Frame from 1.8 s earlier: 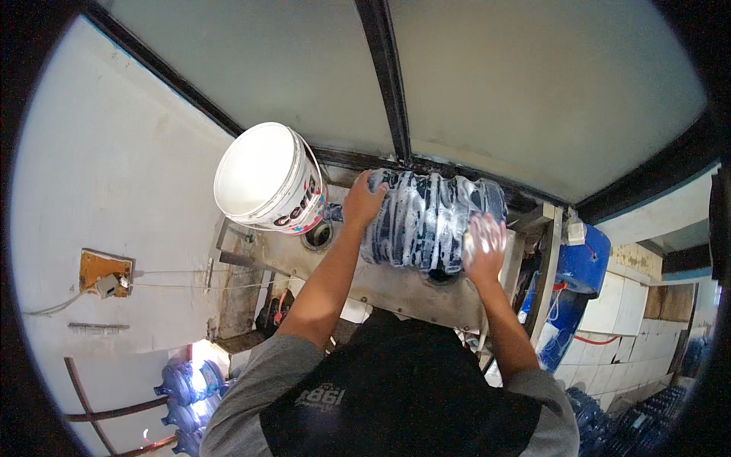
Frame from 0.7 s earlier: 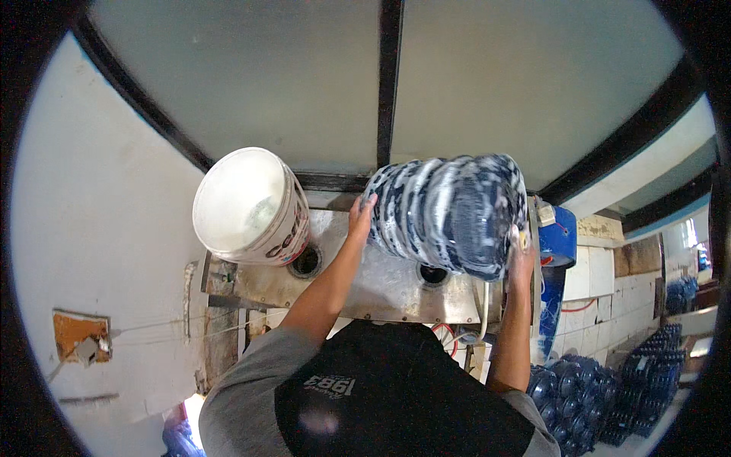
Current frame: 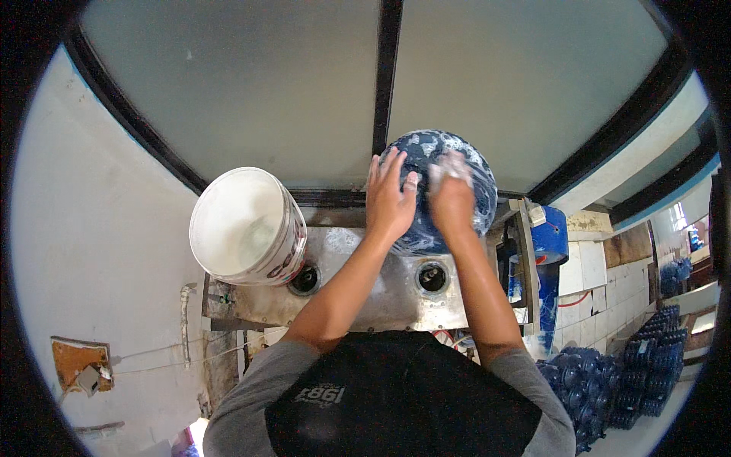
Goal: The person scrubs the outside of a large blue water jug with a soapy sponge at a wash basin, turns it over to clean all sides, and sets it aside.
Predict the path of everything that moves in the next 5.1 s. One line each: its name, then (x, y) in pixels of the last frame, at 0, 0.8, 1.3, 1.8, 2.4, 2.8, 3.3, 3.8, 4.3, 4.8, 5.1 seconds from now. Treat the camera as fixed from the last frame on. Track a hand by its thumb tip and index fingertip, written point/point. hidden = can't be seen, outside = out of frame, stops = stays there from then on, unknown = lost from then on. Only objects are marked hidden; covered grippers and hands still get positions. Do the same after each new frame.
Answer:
large blue water jug: (437, 192) (423, 197) (431, 191) (425, 193) (427, 193) (428, 195) (415, 190) (418, 195) (410, 243) (374, 284) (364, 322)
yellow soapy sponge: (450, 171) (399, 149) (448, 175) (489, 199) (478, 216) hidden hidden hidden (459, 240) hidden hidden
left hand: (410, 176)/(400, 152) (370, 180)/(356, 159) (392, 129)/(385, 104) (415, 147)/(399, 127) (415, 155)/(390, 142) (426, 134)/(396, 146) (472, 228)/(475, 209) (405, 177)/(370, 166) (370, 209)/(354, 197) (284, 332)/(301, 308) (318, 408)/(312, 387)
right hand: (433, 172)/(442, 162) (392, 160)/(397, 143) (354, 224)/(359, 219) (486, 187)/(485, 181) (475, 211)/(485, 190) (472, 203)/(464, 193) (451, 209)/(451, 196) (442, 213)/(433, 210) (457, 222)/(445, 217) (436, 202)/(409, 206) (397, 211)/(379, 217)

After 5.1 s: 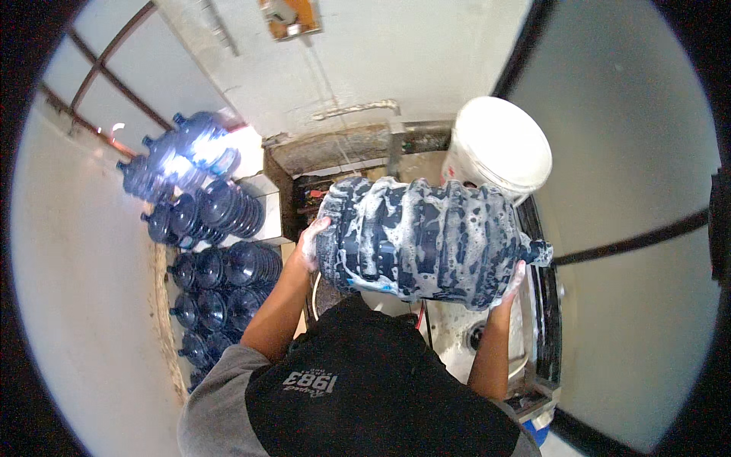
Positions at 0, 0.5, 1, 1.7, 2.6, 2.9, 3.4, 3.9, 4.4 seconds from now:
large blue water jug: (423, 242) (409, 236) (396, 412) (390, 450) (370, 432) (372, 435) (334, 394) (331, 375) (326, 381)
left hand: (325, 217)/(342, 213) (339, 306)/(298, 246) outside outside (433, 454)/outside outside (392, 421)/(396, 407) (349, 373)/(358, 369) (346, 360)/(350, 358)
right hand: (521, 262)/(510, 248) (521, 174)/(495, 169) (457, 151)/(399, 173) (246, 356)/(245, 342) (234, 338)/(237, 332) (221, 380)/(225, 370) (241, 383)/(220, 372) (327, 373)/(311, 373) (331, 377)/(317, 382)

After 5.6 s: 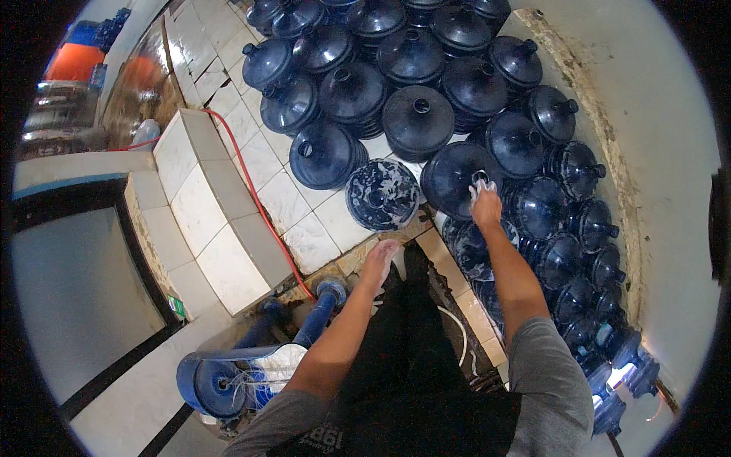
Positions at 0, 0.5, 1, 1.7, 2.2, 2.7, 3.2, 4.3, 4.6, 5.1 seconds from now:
large blue water jug: (460, 181) hidden hidden hidden hidden outside outside outside stops
yellow soapy sponge: (481, 189) (519, 253) (530, 381) (408, 376) (317, 440) outside outside outside outside outside
left hand: (396, 246)/(397, 242) (475, 262)/(469, 221) (444, 366)/(426, 347) outside unknown
right hand: (473, 187)/(479, 183) (491, 248)/(504, 244) (502, 364)/(538, 353) (354, 380)/(363, 361) (267, 449)/(267, 437) outside outside outside outside outside

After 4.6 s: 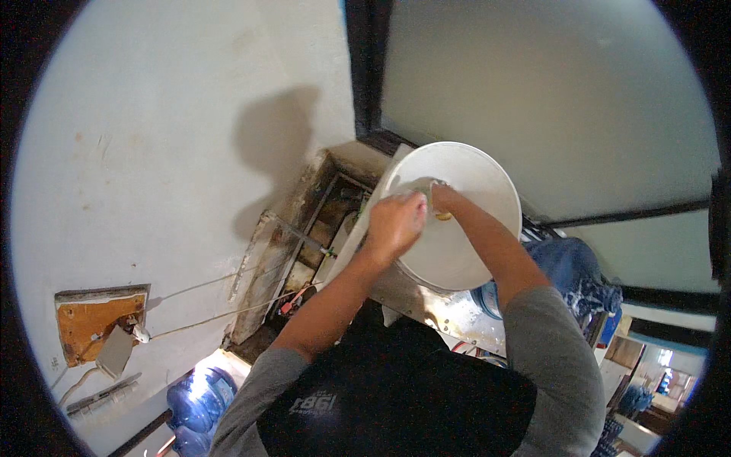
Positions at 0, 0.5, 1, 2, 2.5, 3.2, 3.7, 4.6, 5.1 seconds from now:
large blue water jug: (554, 280) (554, 280) (554, 280) (563, 303) (559, 293) (568, 304) (566, 323) (556, 310) (557, 311)
yellow soapy sponge: (442, 209) (448, 210) (458, 212) (570, 274) (582, 299) (580, 309) (581, 314) (583, 310) (585, 297)
white plastic bucket: (450, 217) (451, 219) (451, 217) (473, 238) stops
left hand: (422, 209)/(420, 203) (424, 213)/(420, 208) (434, 178)/(428, 167) (577, 246)/(584, 245) (573, 302)/(581, 255) (604, 291)/(608, 282) (601, 288)/(604, 283) (571, 326)/(579, 282) (609, 298)/(611, 285)
right hand: (430, 224)/(431, 205) (407, 243)/(404, 226) (456, 197)/(449, 188) (559, 268)/(567, 262) (591, 296)/(601, 284) (582, 310)/(595, 290) (576, 320)/(590, 300) (595, 300)/(596, 288) (592, 292)/(595, 280)

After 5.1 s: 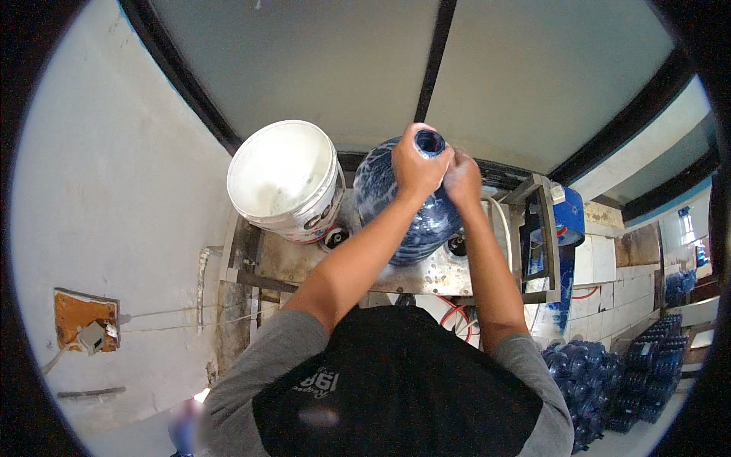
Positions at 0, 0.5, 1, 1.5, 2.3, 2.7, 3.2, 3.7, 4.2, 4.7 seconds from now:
large blue water jug: (409, 201) (394, 197) (397, 187) (392, 191) (434, 198) (430, 197) (426, 197) (401, 183) (417, 187) (426, 175)
yellow soapy sponge: (433, 170) (426, 157) (449, 159) (448, 179) (496, 186) (491, 184) (491, 177) (443, 183) (447, 141) (462, 136)
left hand: (445, 149)/(431, 134) (427, 141)/(421, 129) (401, 176)/(370, 141) (271, 256)/(261, 247) (261, 261)/(256, 262) (263, 265)/(260, 261) (261, 269)/(263, 263) (279, 162)/(274, 144) (433, 166)/(384, 137) (448, 188)/(408, 154)
right hand: (445, 164)/(450, 153) (432, 150)/(428, 143) (445, 166)/(448, 156) (439, 181)/(446, 158) (486, 166)/(502, 156) (483, 164)/(495, 155) (484, 171)/(494, 162) (436, 190)/(443, 160) (443, 143)/(448, 133) (454, 137)/(461, 124)

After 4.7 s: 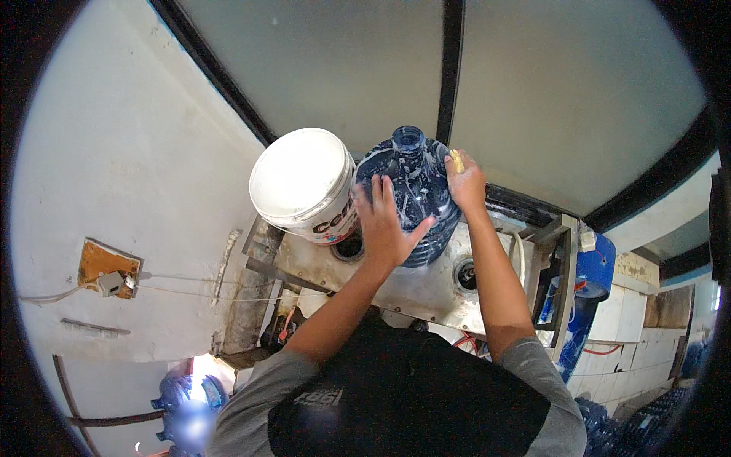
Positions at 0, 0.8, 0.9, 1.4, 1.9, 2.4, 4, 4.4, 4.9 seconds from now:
large blue water jug: (408, 199) (409, 212) (409, 217) (405, 233) (401, 241) (407, 240) (451, 244) (454, 223) (463, 227)
yellow soapy sponge: (458, 163) (464, 206) (462, 228) (462, 247) (464, 246) (464, 219) (506, 287) (537, 258) (526, 227)
left hand: (425, 214)/(383, 177) (431, 168)/(421, 153) (429, 169)/(417, 156) (426, 174)/(413, 161) (429, 188)/(413, 174) (434, 217)/(420, 195) (485, 218)/(479, 196) (390, 183)/(381, 167) (389, 205)/(396, 210)
right hand: (447, 164)/(460, 150) (470, 201)/(469, 188) (466, 224)/(469, 209) (463, 243)/(474, 225) (466, 237)/(471, 223) (463, 217)/(466, 207) (512, 279)/(507, 271) (542, 255)/(539, 253) (519, 224)/(534, 216)

